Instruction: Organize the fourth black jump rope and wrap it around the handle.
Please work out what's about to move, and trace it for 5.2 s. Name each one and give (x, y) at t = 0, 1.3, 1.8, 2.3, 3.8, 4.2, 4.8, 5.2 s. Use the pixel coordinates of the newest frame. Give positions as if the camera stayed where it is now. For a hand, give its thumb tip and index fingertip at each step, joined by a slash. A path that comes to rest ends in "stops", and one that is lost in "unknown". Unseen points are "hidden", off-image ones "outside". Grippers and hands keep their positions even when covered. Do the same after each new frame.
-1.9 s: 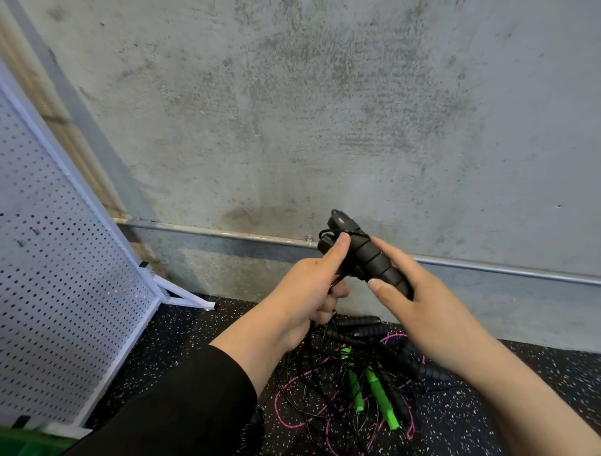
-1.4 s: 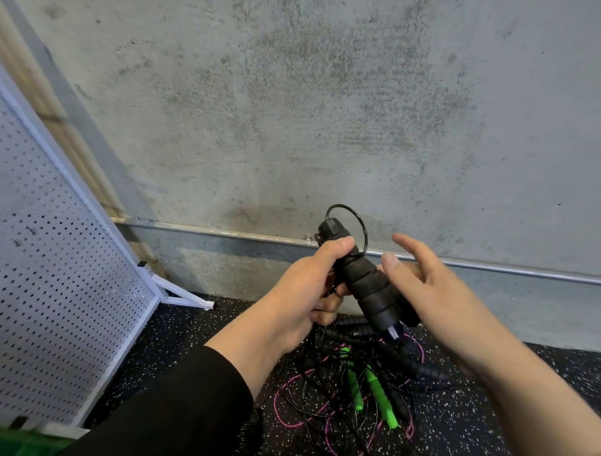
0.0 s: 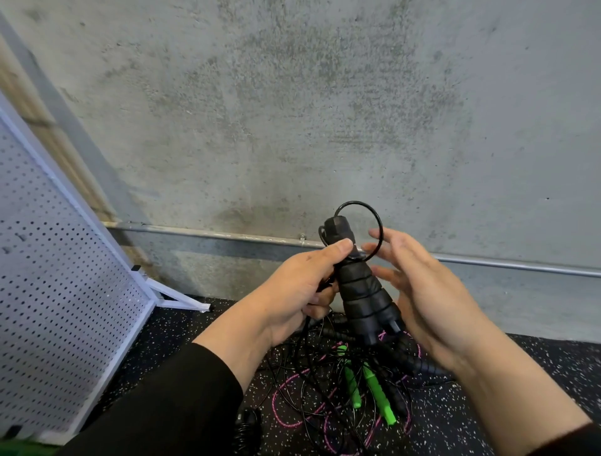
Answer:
black jump rope with foam handles: (360, 277) (371, 274) (372, 266) (381, 265) (356, 258) (356, 265) (366, 265) (385, 234)
left hand: (352, 243)/(364, 266) (347, 243)/(340, 294) (347, 256)/(330, 288) (345, 263)/(351, 289) (336, 232)/(344, 277) (342, 231)/(356, 275) (344, 234)/(344, 262) (348, 236)/(368, 276)
right hand: (394, 233)/(366, 230) (360, 269)/(356, 280) (353, 268)/(366, 252) (369, 270)/(364, 260) (370, 257)/(367, 234) (349, 288)/(361, 244) (385, 258)/(343, 276) (397, 239)/(393, 228)

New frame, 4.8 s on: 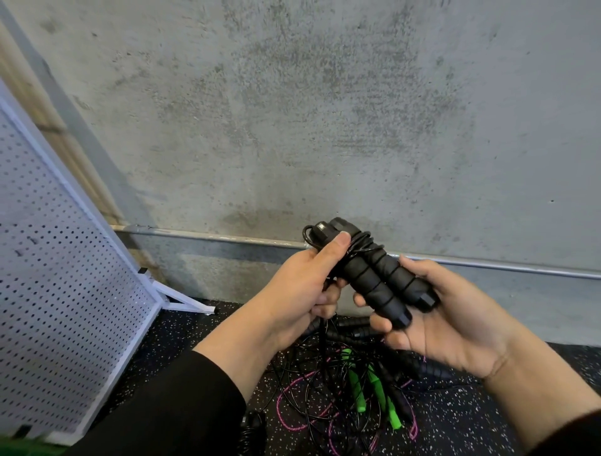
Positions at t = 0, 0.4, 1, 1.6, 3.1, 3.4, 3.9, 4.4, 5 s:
black jump rope with foam handles: (370, 267) (388, 237) (344, 260) (351, 245) (327, 257) (330, 266) (368, 310) (401, 304) (398, 275)
left hand: (348, 236)/(348, 264) (352, 238)/(372, 278) (337, 246)/(324, 276) (339, 240)/(328, 261) (319, 241)/(313, 281) (311, 261)/(332, 298) (324, 273)/(369, 355) (392, 269)/(387, 316) (375, 269)/(380, 305)
right hand: (389, 260)/(348, 278) (401, 241)/(396, 231) (337, 295)/(332, 252) (378, 248)/(342, 266) (368, 255)/(312, 293) (369, 284)/(337, 288) (399, 345)/(397, 303) (459, 292)/(425, 298) (424, 285)/(404, 277)

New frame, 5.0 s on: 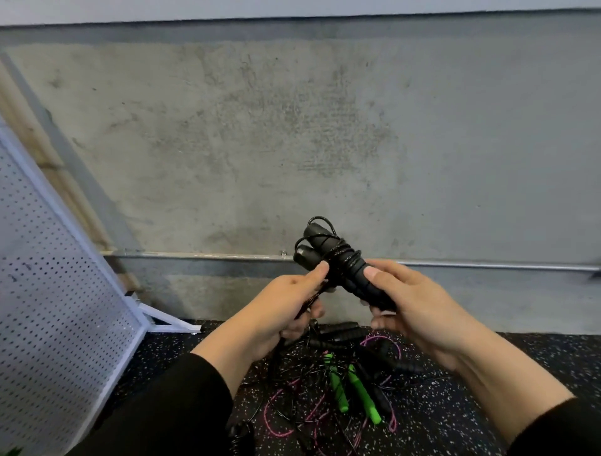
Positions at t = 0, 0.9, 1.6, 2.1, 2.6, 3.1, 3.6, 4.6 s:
black jump rope with foam handles: (346, 265) (339, 280) (336, 272) (334, 270) (333, 271) (338, 259) (336, 268) (335, 272)
left hand: (327, 261)/(336, 291) (326, 255)/(327, 287) (324, 252)/(334, 287) (318, 253)/(333, 276) (319, 253)/(323, 281) (313, 248)/(340, 285) (312, 246)/(338, 288) (293, 244)/(325, 278)
right hand: (364, 270)/(351, 267) (358, 274)/(325, 298) (339, 294)/(342, 248) (345, 288)/(344, 270) (365, 257)/(325, 288) (360, 263)/(355, 253) (337, 299)/(349, 252) (328, 302)/(344, 277)

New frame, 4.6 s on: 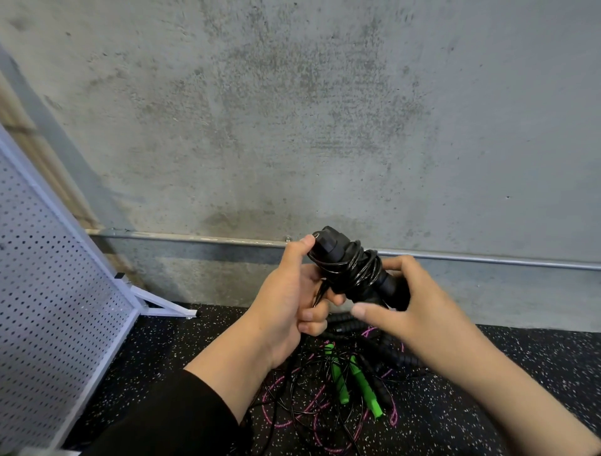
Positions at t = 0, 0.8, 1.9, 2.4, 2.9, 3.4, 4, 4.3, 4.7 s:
black jump rope with foam handles: (359, 271) (388, 279) (362, 271) (364, 274) (370, 274) (368, 263) (364, 280) (365, 275) (367, 254)
left hand: (310, 236)/(344, 276) (342, 255)/(361, 298) (347, 248)/(355, 288) (344, 248)/(347, 286) (341, 255)/(338, 280) (341, 244)/(347, 283) (344, 255)/(342, 283) (345, 247)/(346, 282) (352, 255)/(367, 289)
right hand: (351, 307)/(369, 277) (380, 272)/(382, 274) (369, 282)/(376, 239) (361, 302)/(374, 244) (394, 262)/(370, 274) (377, 282)/(388, 241) (397, 258)/(364, 278) (389, 267)/(354, 280) (386, 263)/(379, 242)

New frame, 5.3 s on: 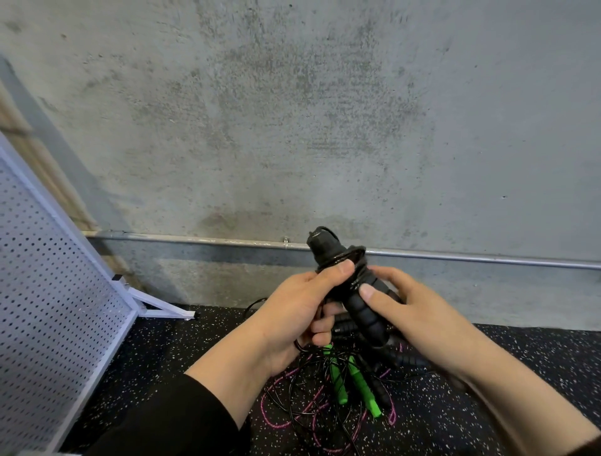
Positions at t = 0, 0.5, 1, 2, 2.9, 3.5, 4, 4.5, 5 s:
black jump rope with foam handles: (354, 281) (361, 275) (374, 276) (371, 280) (387, 291) (383, 292) (393, 297) (387, 288) (376, 283)
left hand: (352, 265)/(347, 289) (354, 267)/(352, 291) (350, 265)/(358, 289) (342, 257)/(337, 228) (359, 277)/(370, 254) (356, 270)/(366, 246) (369, 281)/(382, 261) (364, 281)/(374, 257) (357, 282)/(365, 262)
right hand: (364, 287)/(354, 271) (352, 293)/(370, 278) (389, 251)/(365, 266) (372, 258)/(353, 273) (383, 282)/(365, 281) (375, 276)/(367, 267) (389, 297)/(368, 276) (385, 280)/(405, 276) (373, 280)/(371, 269)

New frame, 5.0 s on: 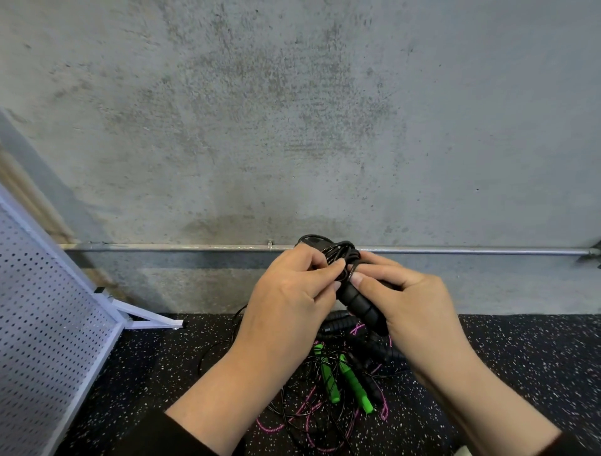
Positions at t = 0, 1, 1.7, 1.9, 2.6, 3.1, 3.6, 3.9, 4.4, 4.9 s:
black jump rope with foam handles: (351, 279) (352, 270) (347, 274) (345, 271) (346, 274) (351, 283) (351, 312) (347, 306) (349, 308) (350, 310)
left hand: (333, 279)/(340, 260) (332, 268)/(330, 235) (327, 268)/(335, 249) (323, 264)/(329, 244) (338, 265)/(344, 248) (350, 280)/(362, 250) (367, 332)/(364, 286) (368, 320)/(359, 283) (369, 315)/(367, 287) (348, 301)/(352, 295)
right hand: (349, 277)/(345, 266) (357, 270)/(354, 258) (356, 274)/(349, 267) (355, 279)/(348, 267) (351, 270)/(341, 258) (353, 282)/(348, 285) (350, 304)/(348, 309) (352, 306)/(355, 318) (354, 301)/(354, 317) (353, 297)/(356, 315)

